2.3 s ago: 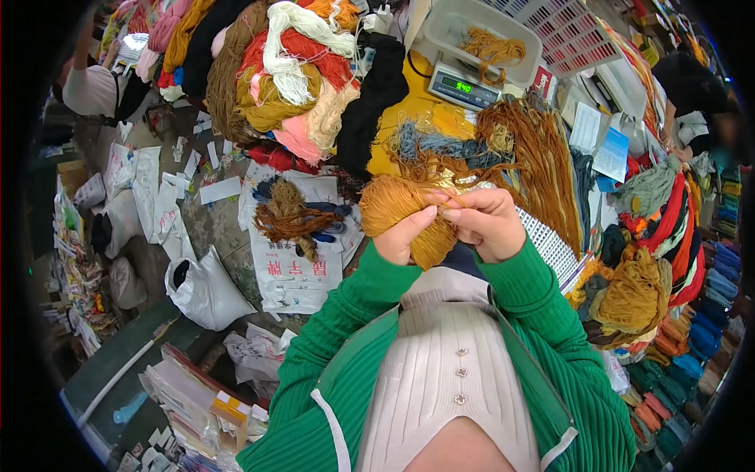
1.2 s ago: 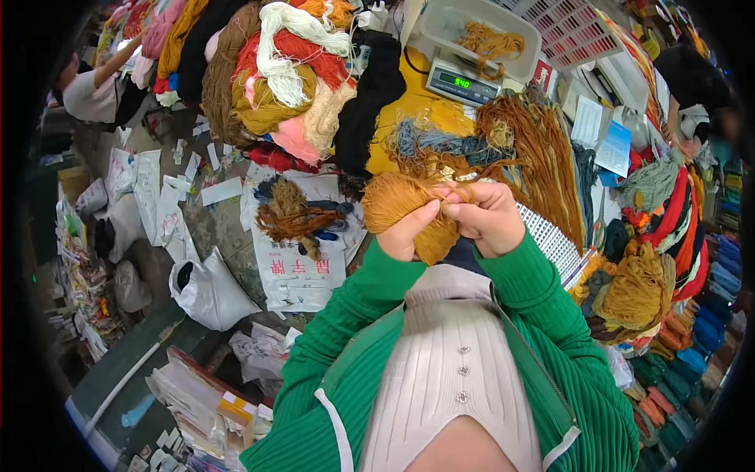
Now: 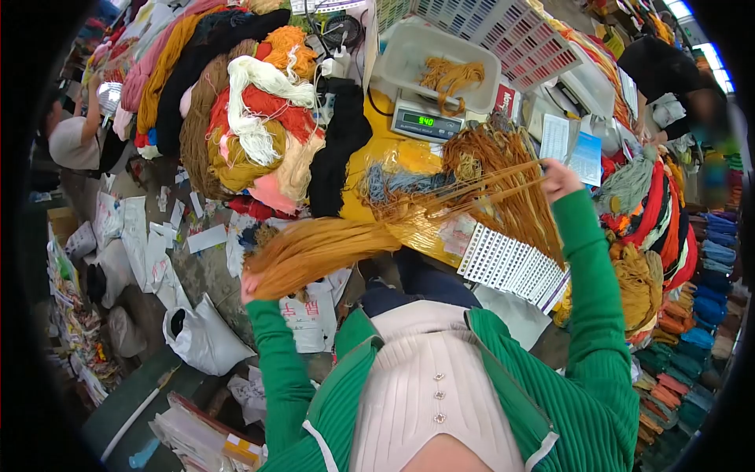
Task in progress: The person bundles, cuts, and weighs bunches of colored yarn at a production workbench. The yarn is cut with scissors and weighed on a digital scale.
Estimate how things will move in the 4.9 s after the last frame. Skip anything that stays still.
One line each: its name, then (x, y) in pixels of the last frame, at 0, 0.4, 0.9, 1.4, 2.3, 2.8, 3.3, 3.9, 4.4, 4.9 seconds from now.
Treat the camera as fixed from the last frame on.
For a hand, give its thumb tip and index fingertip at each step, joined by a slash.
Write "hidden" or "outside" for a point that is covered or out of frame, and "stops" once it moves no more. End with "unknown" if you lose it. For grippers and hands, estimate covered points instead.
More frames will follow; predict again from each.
large golden-brown yarn hank: (316, 250) (273, 300) (323, 300) (325, 256) (328, 271) (306, 278) (349, 293) (339, 298) (339, 285) (310, 266)
small golden-brown yarn bunch: (451, 78) (451, 78) (451, 78) (451, 78) (449, 78) (344, 224) hidden hidden hidden hidden
left hand: (241, 273)/(243, 286) (266, 320)/(268, 327) (286, 326)/(290, 324) (302, 307)/(320, 286) (302, 323)/(307, 329) (300, 283)/(306, 294) (336, 280)/(385, 256) (372, 299)/(384, 270) (367, 280)/(377, 263) (239, 282)/(241, 290)
right hand: (549, 159)/(552, 165) (576, 72)/(563, 80) (525, 15)/(519, 17) (461, 135)/(464, 125) (443, 131)/(449, 123) (358, 229)/(356, 226) (380, 295)/(377, 292) (393, 293)/(383, 289) (391, 289)/(383, 284) (505, 170)/(503, 173)

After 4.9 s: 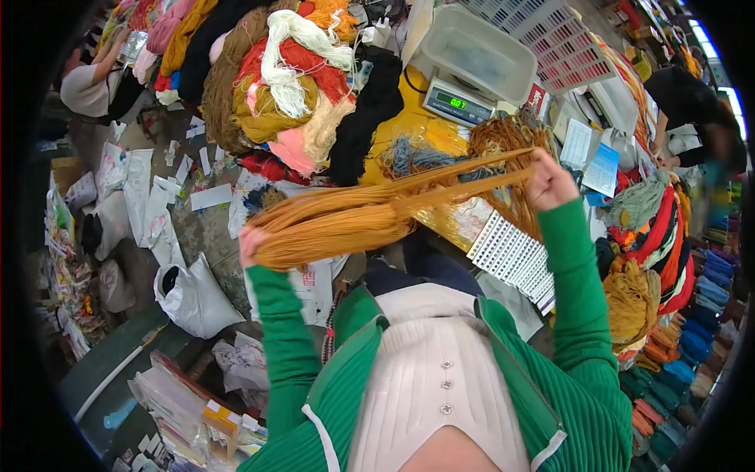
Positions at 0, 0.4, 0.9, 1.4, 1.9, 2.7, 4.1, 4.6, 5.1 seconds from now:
large golden-brown yarn hank: (328, 227) (261, 251) (254, 296) (330, 240) (320, 235) (398, 185) (388, 211) (395, 213) (400, 212)
small golden-brown yarn bunch: (466, 181) (489, 168) (521, 58) outside (483, 63) (484, 69) stops
left hand: (249, 234)/(250, 243) (201, 295)/(204, 300) (219, 312)/(224, 314) (274, 289)/(278, 286) (304, 268)/(314, 264) (412, 176)/(433, 169) (405, 206)/(434, 191) (419, 215)/(437, 188) (418, 204)/(439, 191)
right hand: (542, 155)/(539, 157) (598, 101)/(596, 105) (636, 14)/(630, 13) unknown

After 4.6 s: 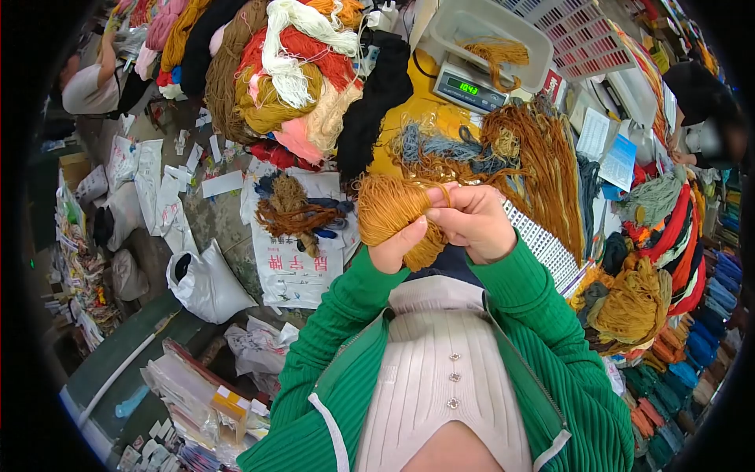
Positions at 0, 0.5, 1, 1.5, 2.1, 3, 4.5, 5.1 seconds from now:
large golden-brown yarn hank: (394, 215) (400, 214) (383, 201) (297, 235) (344, 253) (330, 224) (340, 258) (342, 246)
left hand: (420, 218)/(440, 187) (420, 204)/(443, 190) (325, 189)/(321, 204) (282, 264)/(286, 267) (298, 277)/(302, 278) (295, 275)/(302, 287) (372, 246)/(385, 249) (380, 244)/(391, 237)
right hand: (436, 212)/(438, 223) (452, 212)/(444, 210) (529, 178)/(526, 183) (649, 81)/(637, 82) (534, 45)/(534, 44) (477, 120)/(481, 119) (401, 252)/(393, 256) (401, 256)/(395, 266)

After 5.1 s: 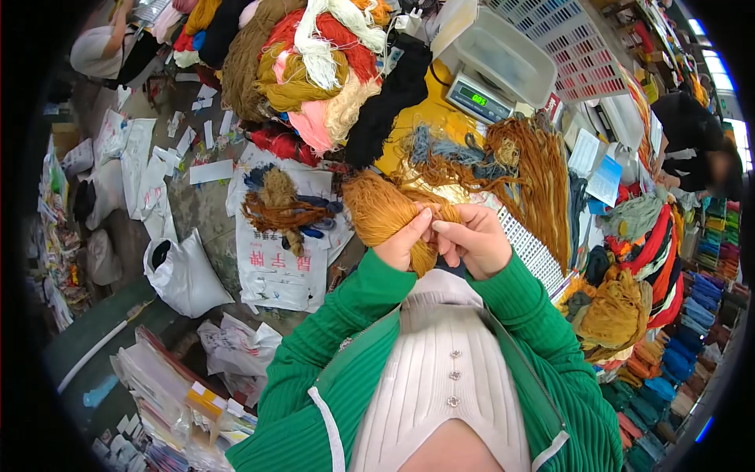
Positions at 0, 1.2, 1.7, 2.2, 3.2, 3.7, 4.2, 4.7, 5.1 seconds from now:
large golden-brown yarn hank: (385, 212) (221, 296) (344, 215) (387, 165) (409, 169) (393, 182) (410, 206) (417, 231) (400, 238)
small golden-brown yarn bunch: hidden (563, 93) (514, 62) (514, 64) (514, 64) (499, 101) (460, 181) (469, 219) (474, 233)
left hand: (423, 213)/(433, 208) (221, 269)/(224, 271) (285, 249)/(293, 255) (353, 174)/(361, 196) (334, 197)/(340, 204) (351, 220)/(360, 228) (392, 191)/(441, 177) (414, 215)/(469, 205) (430, 233)/(450, 223)
right hand: (446, 224)/(439, 233) (655, 73)/(649, 73) (518, 93)/(520, 86) (448, 166)/(438, 159) (501, 163)/(501, 153) (458, 192)/(462, 192) (459, 195)/(455, 204) (457, 235)/(449, 235) (456, 252)/(450, 243)

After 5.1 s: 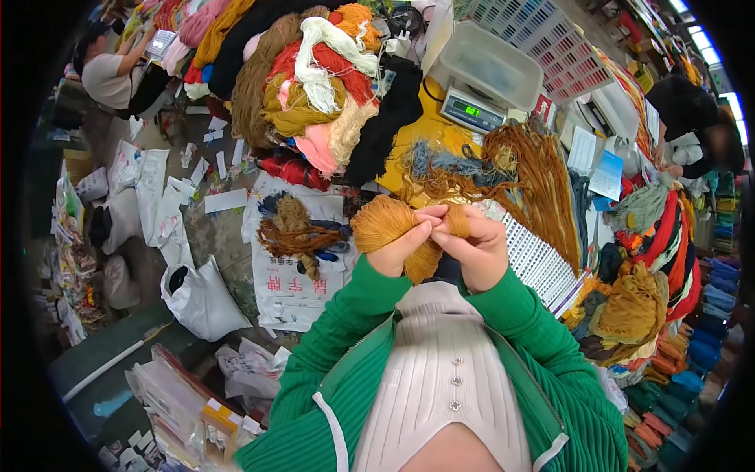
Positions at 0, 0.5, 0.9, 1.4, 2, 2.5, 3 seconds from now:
large golden-brown yarn hank: (392, 231) (302, 244) (292, 244) (364, 254) (390, 237) (424, 223) (430, 211)
small golden-brown yarn bunch: (458, 219) (470, 193) (400, 183) (399, 189) hidden hidden hidden
left hand: (417, 223)/(438, 215) (289, 243)/(283, 258) (304, 238)/(311, 260) (344, 227)/(353, 251) (388, 217)/(430, 216) (450, 222)/(463, 201) (452, 213)/(467, 188)
right hand: (441, 237)/(435, 229) (552, 160)/(554, 163) (402, 177)/(407, 184) (401, 197)/(409, 193) (462, 242)/(460, 225) (471, 229)/(465, 219) (465, 217)/(460, 218)

